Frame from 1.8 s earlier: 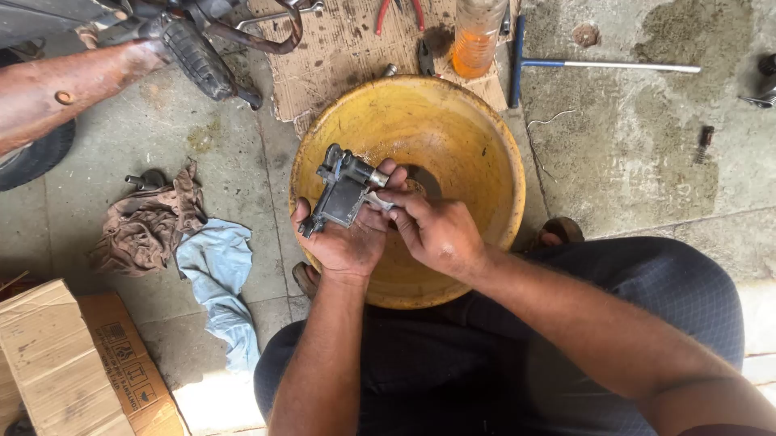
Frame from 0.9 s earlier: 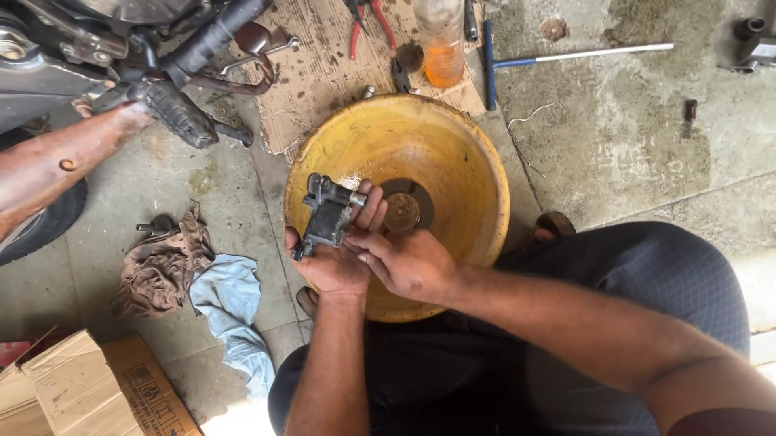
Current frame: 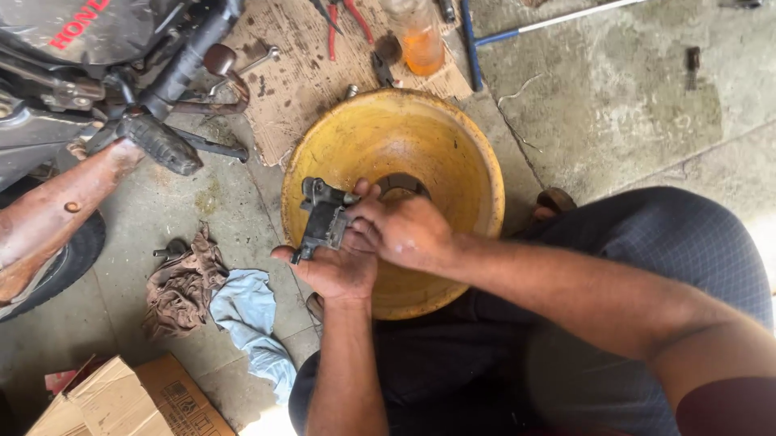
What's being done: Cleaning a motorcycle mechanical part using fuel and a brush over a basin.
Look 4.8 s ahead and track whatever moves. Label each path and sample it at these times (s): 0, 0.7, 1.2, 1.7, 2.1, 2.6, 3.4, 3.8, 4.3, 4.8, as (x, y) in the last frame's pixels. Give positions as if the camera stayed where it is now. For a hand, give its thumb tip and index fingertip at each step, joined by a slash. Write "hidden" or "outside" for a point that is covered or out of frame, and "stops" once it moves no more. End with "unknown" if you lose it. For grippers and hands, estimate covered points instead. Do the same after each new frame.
black metal brake master cylinder: (324, 218) (325, 213) (325, 229) (317, 230) (317, 242) (310, 242) (316, 242) (319, 236) stops
flat metal scraper blade: hidden hidden hidden (354, 230) (357, 253) (353, 250) (350, 260) (351, 231) (348, 237) (344, 243)
left hand: (270, 254)/(333, 189) (312, 234)/(335, 192) (283, 224)/(325, 198) (306, 229)/(317, 212) (316, 246)/(319, 226) (301, 247)/(303, 227) (306, 243)/(315, 223) (312, 241)/(317, 219) (278, 238)/(313, 213) (280, 236)/(314, 215)
right hand: (352, 231)/(356, 212) (358, 214)/(345, 201) (376, 239)/(353, 229) (368, 239)/(374, 226) (365, 262)/(375, 247) (367, 258)/(375, 246) (358, 260)/(368, 255) (366, 243)/(377, 236) (359, 246)/(370, 239) (358, 247)/(368, 240)

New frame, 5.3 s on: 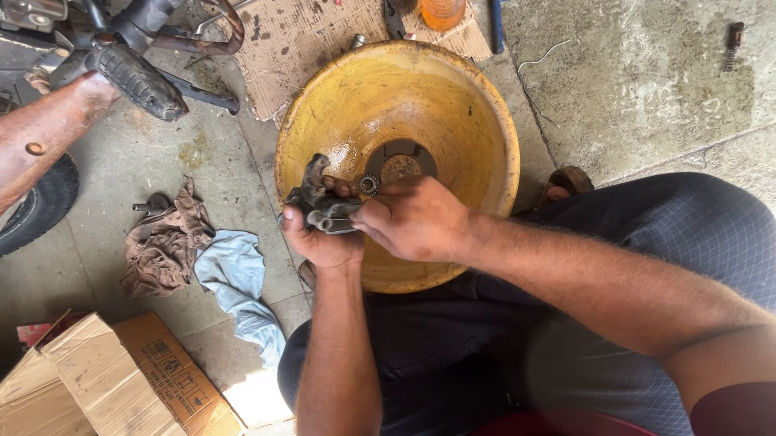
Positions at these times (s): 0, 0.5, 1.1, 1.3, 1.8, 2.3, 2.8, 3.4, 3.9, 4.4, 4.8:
black metal brake master cylinder: (323, 207) (327, 208) (309, 211) (310, 210) (310, 206) (317, 205) (325, 196) (336, 197) (338, 191) (332, 187) (329, 198)
flat metal scraper blade: (344, 219) (352, 218) (362, 217) (360, 216) (349, 226) (365, 220) (356, 187) (352, 183) (356, 184) (360, 185) (363, 186)
left hand: (284, 209)/(327, 183) (322, 216)/(329, 185) (278, 223)/(304, 187) (267, 221)/(298, 183) (267, 208)/(302, 183) (294, 218)/(314, 187) (280, 195)/(306, 172) (306, 186)/(318, 180) (325, 182)/(325, 166) (317, 173)/(324, 173) (274, 192)/(327, 171)
right hand: (359, 230)/(366, 217) (368, 229)/(385, 219) (374, 226)/(387, 217) (376, 221)/(386, 211) (381, 232)/(366, 217) (377, 225)/(380, 230) (371, 196)/(372, 184) (378, 193)/(365, 175) (393, 168)/(384, 171) (400, 125)/(403, 119) (371, 195)/(367, 182)

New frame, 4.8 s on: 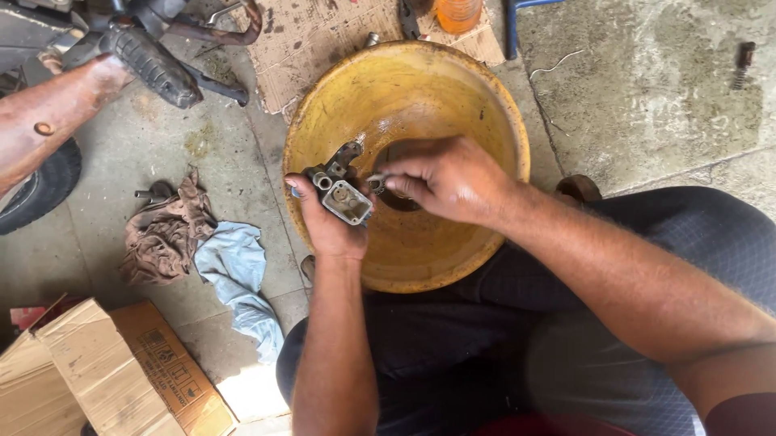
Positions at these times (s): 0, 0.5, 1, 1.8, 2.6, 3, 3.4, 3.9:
flat metal scraper blade: (376, 178) (371, 189) (369, 189) (367, 188) (370, 182) (372, 179) (370, 186) (368, 194)
left hand: (284, 181)/(338, 162) (294, 190)/(349, 164) (317, 191)/(345, 174) (307, 195)/(342, 166) (315, 201)/(342, 171) (308, 202)/(335, 166) (314, 202)/(339, 168) (300, 220)/(334, 160)
right hand: (384, 187)/(380, 174) (392, 199)/(379, 184) (394, 212)/(383, 195) (385, 202)/(384, 188) (391, 203)/(385, 194) (387, 201)/(368, 184) (397, 206)/(380, 189) (380, 201)/(378, 192)

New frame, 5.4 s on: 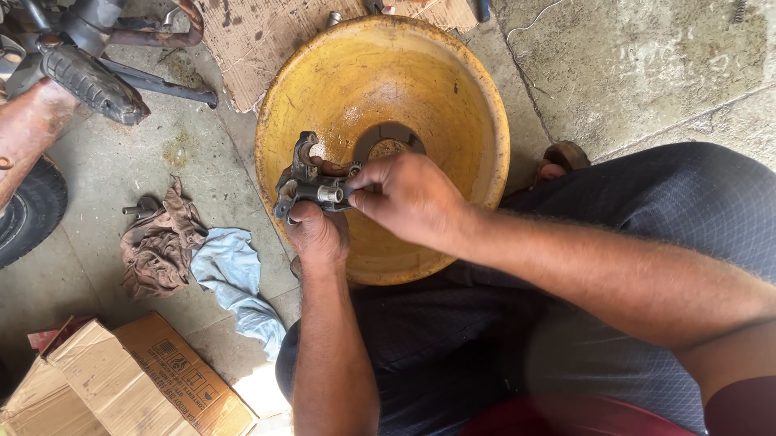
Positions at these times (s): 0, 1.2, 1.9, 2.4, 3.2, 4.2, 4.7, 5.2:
black metal brake master cylinder: (309, 187) (297, 190) (302, 179) (303, 180) (308, 177) (310, 185) (336, 198) (301, 187)
flat metal scraper blade: (343, 184) (338, 200) (330, 176) (326, 174) hidden (345, 184) (403, 91) (365, 127)
left hand: (299, 216)/(312, 162) (263, 231)/(305, 171) (274, 209)/(305, 156) (278, 209)/(305, 156) (293, 206)/(309, 168) (282, 216)/(309, 164) (385, 196)/(318, 174) (255, 207)/(289, 167)
right hand: (355, 201)/(357, 194) (343, 180)/(358, 201) (357, 197)/(342, 170) (355, 199)/(340, 173) (356, 199)/(344, 177) (364, 175)/(356, 176) (426, 79)/(421, 79) (390, 138)/(375, 123)

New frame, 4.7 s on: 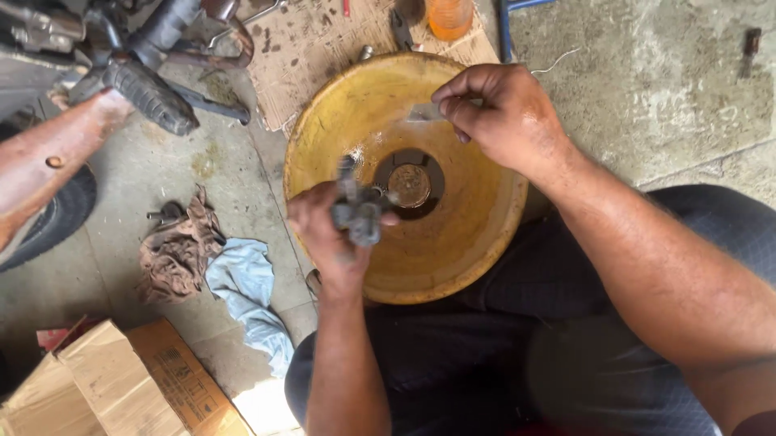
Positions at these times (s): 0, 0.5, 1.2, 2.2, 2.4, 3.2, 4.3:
black metal brake master cylinder: (355, 210) (318, 198) (326, 201) (341, 198) (352, 192) (376, 184) (376, 179)
flat metal scraper blade: (426, 113) (388, 144) (344, 199) (519, 19) hidden hidden hidden
plastic fuel bottle with blue cap: (449, 17) (449, 17) (449, 17) (449, 17) (449, 17) (532, 38) (607, 71)
left hand: (402, 210)/(340, 185) (274, 214)/(306, 177) (288, 225)/(332, 177) (301, 206)/(329, 180) (313, 193)/(343, 171) (361, 164)/(358, 167) (358, 160)/(365, 162)
right hand: (449, 103)/(444, 103) (412, 156)/(398, 140) (376, 221)/(359, 198) (510, 28)/(522, 10) outside outside (588, 43)/(581, 24)

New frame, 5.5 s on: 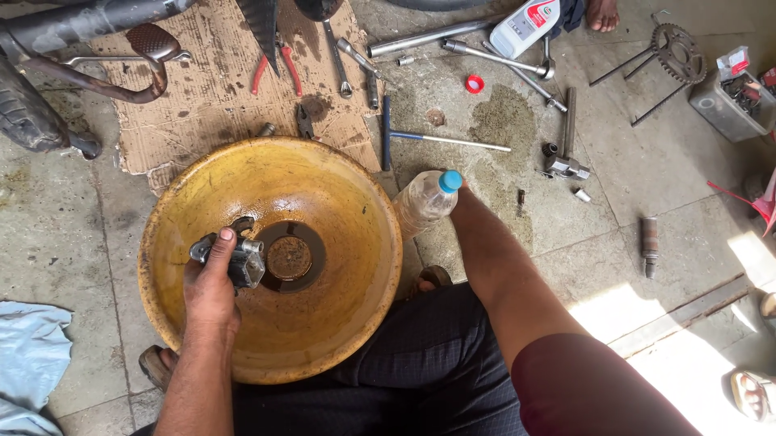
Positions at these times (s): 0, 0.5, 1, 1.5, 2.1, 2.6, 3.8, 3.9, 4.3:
black metal brake master cylinder: (238, 257) (236, 257) (233, 260) (229, 266) (226, 267) (259, 274) (272, 274) stops
plastic fuel bottle with blue cap: (426, 201) (425, 201) (456, 194) (465, 215) (467, 215) (411, 191) (415, 196) stops
thin bent wire: hidden hidden hidden hidden hidden hidden (567, 125) (536, 123) (490, 131)
left hand: (226, 234)/(223, 235) (225, 234)/(222, 236) (223, 240)/(208, 243) (214, 244)/(208, 246) (212, 243)/(206, 246) (284, 271)/(249, 274) (298, 268)/(252, 271) (297, 265)/(256, 271) (298, 268)/(248, 262)
right hand: (438, 194)/(423, 146) (424, 243)/(420, 170) (437, 226)/(462, 163) (440, 230)/(467, 180) (458, 247)/(474, 181) (399, 228)/(398, 176) (526, 136)/(522, 135) (532, 120)/(530, 116) (461, 143)/(460, 136)

